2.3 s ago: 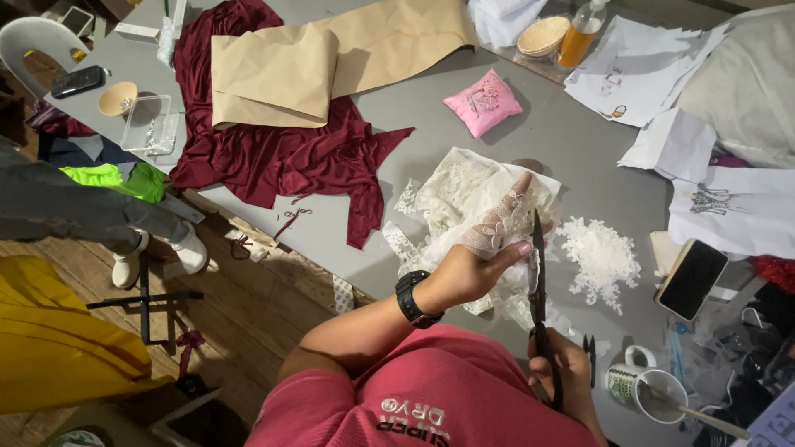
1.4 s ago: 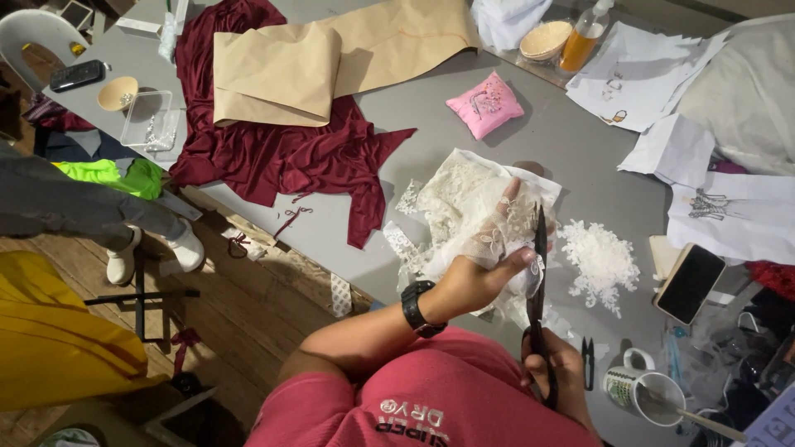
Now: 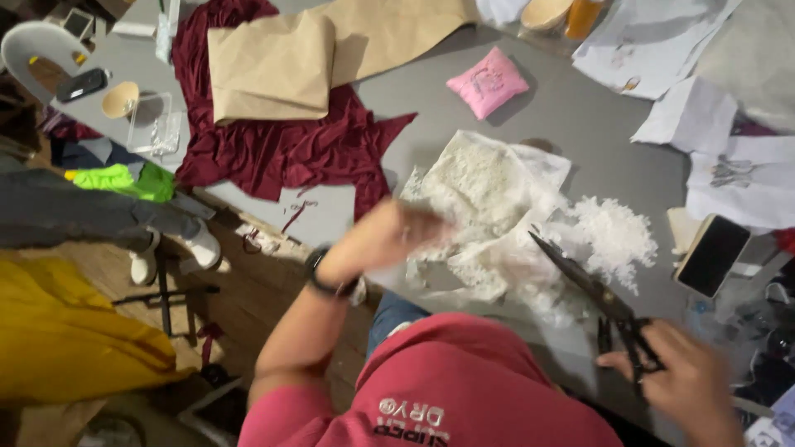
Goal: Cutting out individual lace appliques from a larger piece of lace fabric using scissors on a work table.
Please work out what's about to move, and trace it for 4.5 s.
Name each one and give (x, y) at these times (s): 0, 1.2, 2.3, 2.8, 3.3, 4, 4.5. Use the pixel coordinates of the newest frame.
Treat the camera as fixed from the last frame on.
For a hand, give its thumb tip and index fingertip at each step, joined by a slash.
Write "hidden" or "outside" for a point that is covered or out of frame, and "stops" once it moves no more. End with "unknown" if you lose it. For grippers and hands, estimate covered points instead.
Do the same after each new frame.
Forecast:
large black scissors: (606, 302) (629, 317) (595, 312) (585, 311) stops
sheer white lace fabric: (491, 255) (476, 282) (503, 265) (498, 269) (497, 271) (500, 273) (506, 270)
left hand: (443, 246)/(461, 233) (501, 245)/(496, 241) (499, 231)/(495, 221) (494, 236)/(490, 221) (492, 244)/(494, 226) (516, 253)/(503, 221) (523, 251)/(511, 202)
right hand: (597, 363)/(642, 355) (639, 383)/(694, 380) (591, 368)/(625, 359) (571, 363)/(612, 358) (574, 368)/(612, 362) (579, 366)/(613, 358) (570, 360)/(610, 372)

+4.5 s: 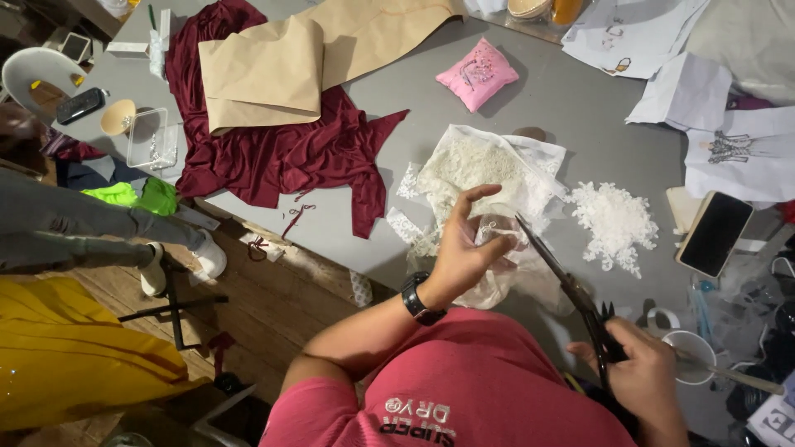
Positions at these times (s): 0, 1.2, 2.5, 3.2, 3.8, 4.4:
large black scissors: (576, 294) (535, 292) (550, 299) (555, 300) (564, 294) (562, 297)
sheer white lace fabric: (497, 257) (492, 254) (483, 250) (481, 250) (494, 241) (474, 242)
left hand: (513, 238)/(498, 190) (505, 225)/(480, 203) (503, 226)/(476, 178) (500, 228)/(480, 176) (470, 262)/(469, 252) (463, 193)/(468, 182)
right hand: (569, 344)/(610, 354) (541, 338)/(545, 357) (557, 350)/(564, 357) (564, 348)/(572, 361) (570, 341)/(572, 354) (565, 352)/(566, 359)

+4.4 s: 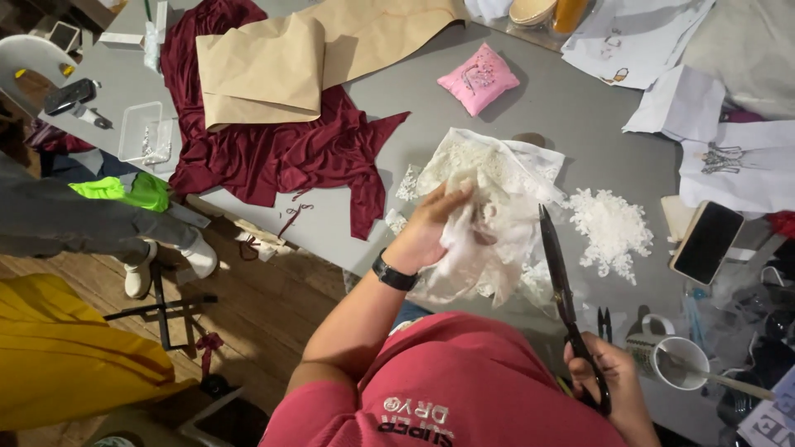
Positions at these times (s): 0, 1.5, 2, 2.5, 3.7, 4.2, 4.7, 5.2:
large black scissors: (565, 303) (562, 315) (559, 314) (556, 311) (572, 321) (574, 320) (573, 319) (580, 322)
sheer white lace fabric: (481, 246) (478, 224) (486, 234) (487, 235) (497, 240) (502, 241) stops
left hand: (471, 197)/(476, 185) (505, 234)/(506, 226) (507, 261)/(499, 222) (507, 264)/(502, 227) (497, 279)/(492, 249) (503, 282)/(475, 251) (501, 283)/(495, 255) (512, 279)/(515, 255)
right hand: (567, 358)/(568, 364) (572, 363)/(574, 368) (575, 366)/(571, 359) (569, 365)/(573, 367) (602, 383)/(612, 386) (611, 353)/(602, 375) (606, 378)/(616, 382) (602, 376)/(615, 382)

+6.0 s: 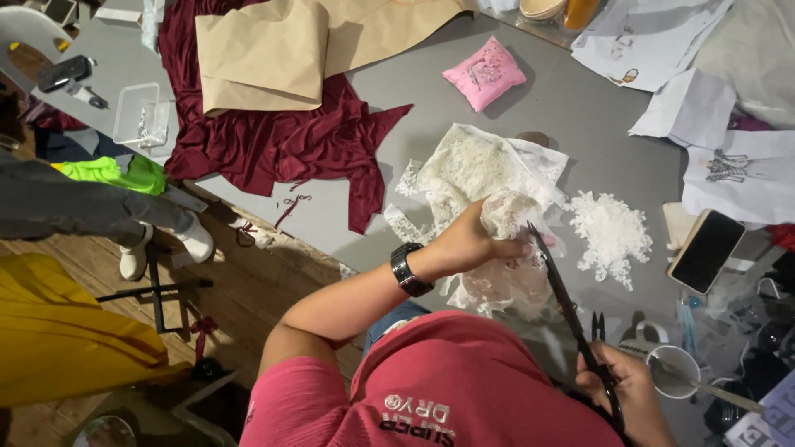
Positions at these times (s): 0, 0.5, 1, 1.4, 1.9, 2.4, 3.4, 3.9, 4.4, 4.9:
large black scissors: (573, 320) (573, 316) (583, 317) (588, 317) (594, 309) (613, 295) (580, 302) (572, 302) (557, 302) (540, 302)
sheer white lace fabric: (509, 238) (504, 235) (507, 235) (507, 239) (495, 247) (529, 246) (504, 229) (500, 246) (496, 252) (485, 252)
left hand: (530, 249)/(529, 227) (527, 248)/(527, 213) (524, 255)/(527, 213) (525, 266)/(528, 214) (483, 240)/(505, 175) (462, 257)/(477, 239) (450, 226)/(474, 209) (491, 233)/(506, 231) (479, 248)/(476, 244) (482, 211)/(510, 193)
right hand: (572, 369)/(581, 379) (575, 366)/(582, 377) (599, 375)/(602, 380) (609, 377)/(614, 384) (619, 368)/(615, 373) (619, 349)/(607, 358) (581, 356)/(577, 365) (565, 354)/(568, 361) (551, 353)/(556, 364) (550, 350)/(546, 363)

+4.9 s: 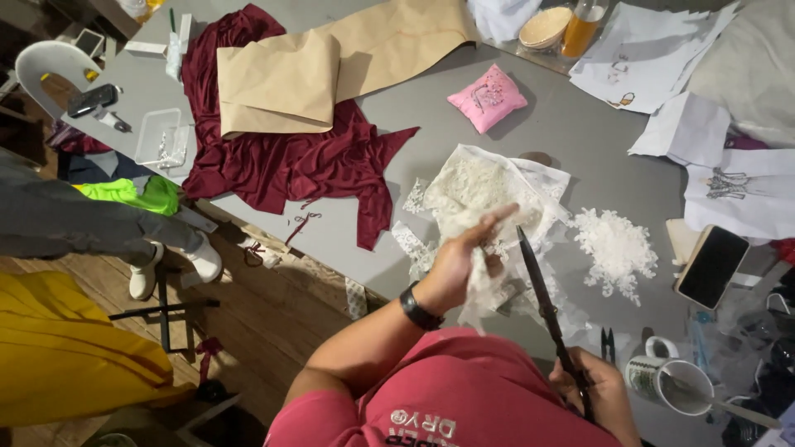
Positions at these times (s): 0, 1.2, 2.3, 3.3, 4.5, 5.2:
large black scissors: (549, 315) (557, 325) (583, 327) (578, 329) (551, 316) (567, 310)
sheer white lace fabric: (494, 263) (477, 240) (482, 246) (490, 238) (486, 227) (513, 262)
left hand: (491, 224)/(517, 207) (505, 266)/(512, 205) (491, 284)/(527, 227) (509, 279)/(532, 208) (518, 253)/(506, 184) (491, 268)/(502, 256)
right hand: (561, 364)/(557, 377) (578, 377)/(582, 388) (620, 383)/(629, 390) (602, 396)/(607, 394) (558, 374)/(563, 371) (561, 363)/(572, 369)

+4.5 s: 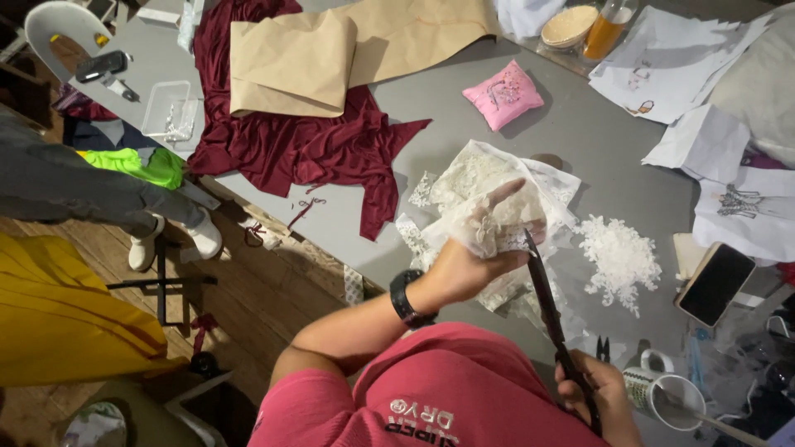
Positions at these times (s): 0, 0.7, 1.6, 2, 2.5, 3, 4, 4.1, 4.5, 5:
large black scissors: (551, 320) (568, 315) (562, 331) (559, 332) (558, 335) (556, 323) (552, 325) (554, 325) (554, 324) (565, 330)
sheer white lace fabric: (497, 227) (519, 264) (455, 253) (454, 261) (458, 253) (467, 254) (464, 258) (463, 258) (465, 256) (463, 246)
left hand: (528, 256)/(521, 184) (496, 268)/(508, 257) (474, 258)/(521, 257) (522, 255)/(520, 221) (519, 249)/(477, 188) (532, 264)/(496, 200) (529, 268)/(492, 205) (529, 267)/(492, 205) (526, 265)/(491, 203) (525, 268)/(523, 198)
right hand: (554, 379)/(558, 376) (557, 368)/(568, 375) (566, 385)/(571, 395) (563, 382)/(559, 387) (572, 376)/(563, 387) (565, 378)/(556, 381) (569, 386)/(554, 384) (569, 387)/(553, 384) (561, 382)/(555, 385) (582, 391)/(570, 386)

